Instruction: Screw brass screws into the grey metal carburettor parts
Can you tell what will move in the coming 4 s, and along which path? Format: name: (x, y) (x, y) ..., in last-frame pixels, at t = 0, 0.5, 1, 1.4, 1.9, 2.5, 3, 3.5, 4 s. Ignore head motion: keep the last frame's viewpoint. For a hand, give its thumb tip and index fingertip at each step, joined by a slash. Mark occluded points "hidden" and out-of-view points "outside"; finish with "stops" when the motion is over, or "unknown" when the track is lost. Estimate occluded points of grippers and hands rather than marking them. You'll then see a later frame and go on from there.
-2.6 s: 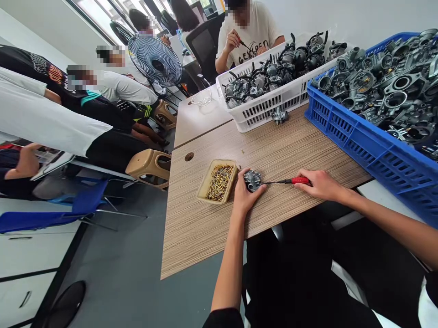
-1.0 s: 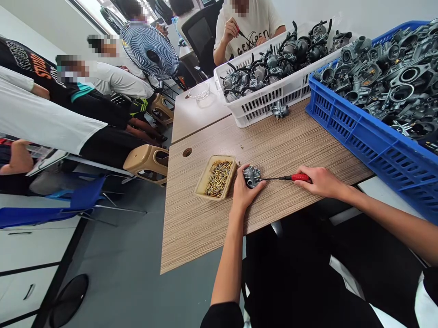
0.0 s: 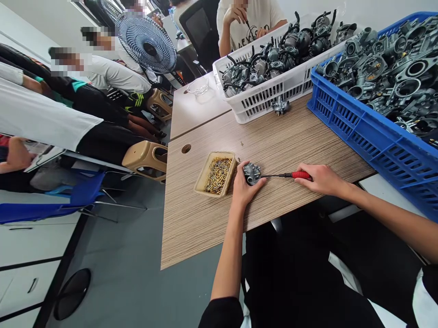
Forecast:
red-handled screwdriver: (290, 175) (290, 175) (291, 175) (293, 172) (294, 173) (294, 173) (293, 173) (299, 166) (284, 151)
left hand: (264, 179)/(250, 162) (264, 179)/(250, 162) (266, 180)/(251, 162) (265, 179)/(251, 163) (264, 178)/(250, 162) (261, 177)/(250, 162) (258, 177)/(249, 163) (257, 176)/(249, 163) (252, 174)/(241, 160)
right hand: (297, 179)/(300, 177) (297, 179)/(299, 177) (296, 179)/(300, 178) (298, 175)/(306, 178) (301, 176)/(308, 179) (300, 176)/(304, 178) (300, 175)/(303, 174) (305, 166)/(308, 172) (281, 165)/(281, 151)

